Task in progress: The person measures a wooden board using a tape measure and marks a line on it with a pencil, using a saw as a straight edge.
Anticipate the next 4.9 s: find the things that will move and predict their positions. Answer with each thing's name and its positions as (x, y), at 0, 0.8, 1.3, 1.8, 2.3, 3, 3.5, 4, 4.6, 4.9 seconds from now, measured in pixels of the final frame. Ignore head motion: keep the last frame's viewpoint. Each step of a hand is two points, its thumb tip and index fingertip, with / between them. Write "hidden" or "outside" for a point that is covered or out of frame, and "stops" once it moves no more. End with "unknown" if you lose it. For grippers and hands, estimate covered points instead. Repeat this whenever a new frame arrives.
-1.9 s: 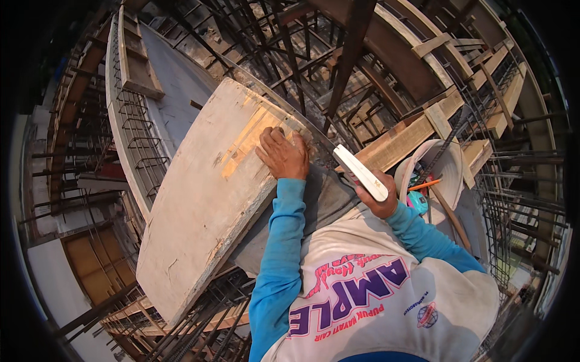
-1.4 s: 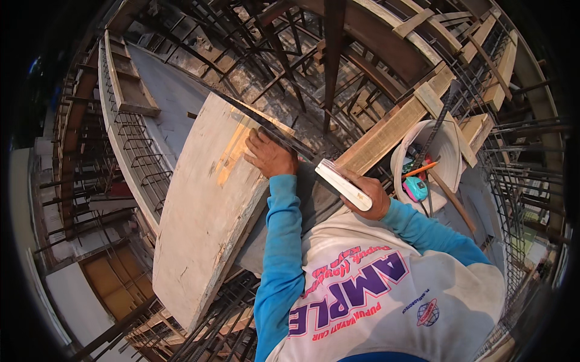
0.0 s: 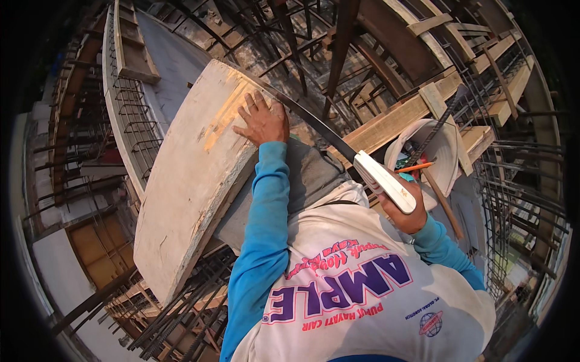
hand saw with white handle: (333, 140) (329, 134) (337, 139) (287, 99) (265, 87) (267, 84) (316, 117) (345, 140) (335, 135) (278, 91)
left hand: (277, 103)/(257, 93) (274, 105)/(256, 96) (278, 105)/(256, 98) (292, 128)/(263, 100) stops
right hand: (386, 201)/(382, 166) (380, 179)/(369, 149) (391, 193)/(382, 163) (344, 152)/(334, 126) (317, 131)/(308, 104) (321, 132)/(314, 108) (367, 169)/(360, 146) (398, 197)/(393, 174) (386, 188)/(379, 165) (332, 137)/(326, 117)

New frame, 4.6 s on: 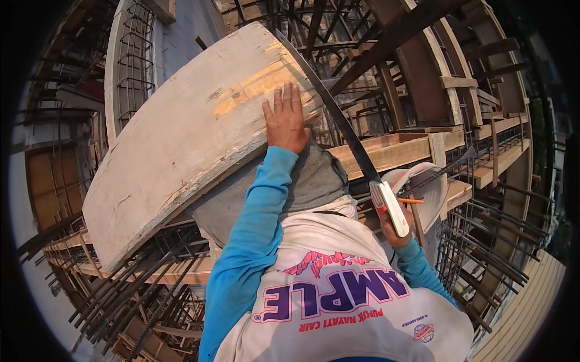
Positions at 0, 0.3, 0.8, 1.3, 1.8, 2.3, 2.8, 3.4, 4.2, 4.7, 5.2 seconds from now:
hand saw with white handle: (355, 147) (321, 82) (359, 157) (344, 131) (319, 68) (328, 99) (361, 159) (357, 131) (362, 151) (324, 83) (312, 63)
worn plywood board: (195, 140) (194, 139) (193, 138) (194, 139) (194, 140) (192, 141) (195, 142) (182, 144) (189, 146) stops
right hand: (385, 212)/(387, 189) (356, 148)/(357, 127) (385, 217)/(388, 195) (377, 194)/(376, 173) (349, 128)/(350, 106) (360, 165)/(362, 140) (391, 225)/(394, 202) (384, 198)/(384, 189) (391, 222)/(393, 203) (357, 148)/(356, 133) (344, 122)/(345, 108)

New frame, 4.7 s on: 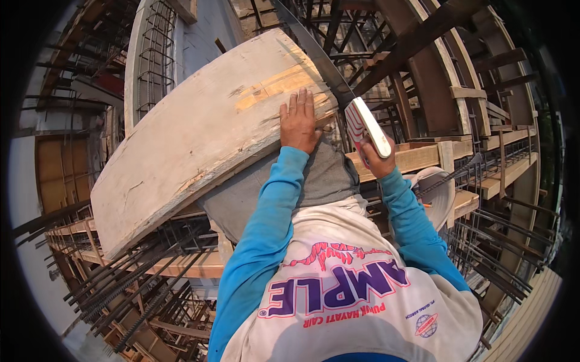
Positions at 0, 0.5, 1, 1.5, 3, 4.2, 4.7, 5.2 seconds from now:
hand saw with white handle: (339, 89) (328, 69) (366, 146) (356, 137) (358, 150) (337, 85) (362, 130) (368, 154)
worn plywood board: (210, 136) (209, 136) (212, 133) (207, 138) (203, 133) (218, 119) (217, 113) (214, 118)
left hand: (320, 130)/(312, 92) (318, 128)/(312, 93) (316, 132)/(311, 97) (312, 130)/(306, 96) (309, 136)/(306, 101) (315, 125)/(304, 88) (323, 120)/(313, 90) (319, 112)/(309, 88)
right hand: (368, 151)/(368, 136) (357, 125)/(357, 112) (390, 209)/(392, 187) (382, 200)/(384, 177) (383, 204)/(385, 181) (349, 134)/(356, 104) (378, 194)/(382, 165) (385, 214)/(391, 186)

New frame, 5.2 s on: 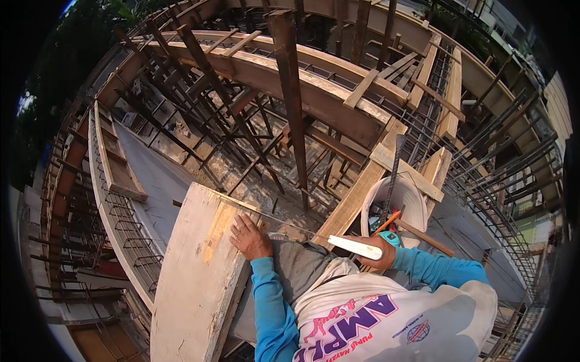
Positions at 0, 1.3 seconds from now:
hand saw with white handle: (306, 232) (245, 202)
worn plywood board: (198, 276) (195, 294)
right hand: (357, 259)/(342, 238) (299, 224)/(285, 207)

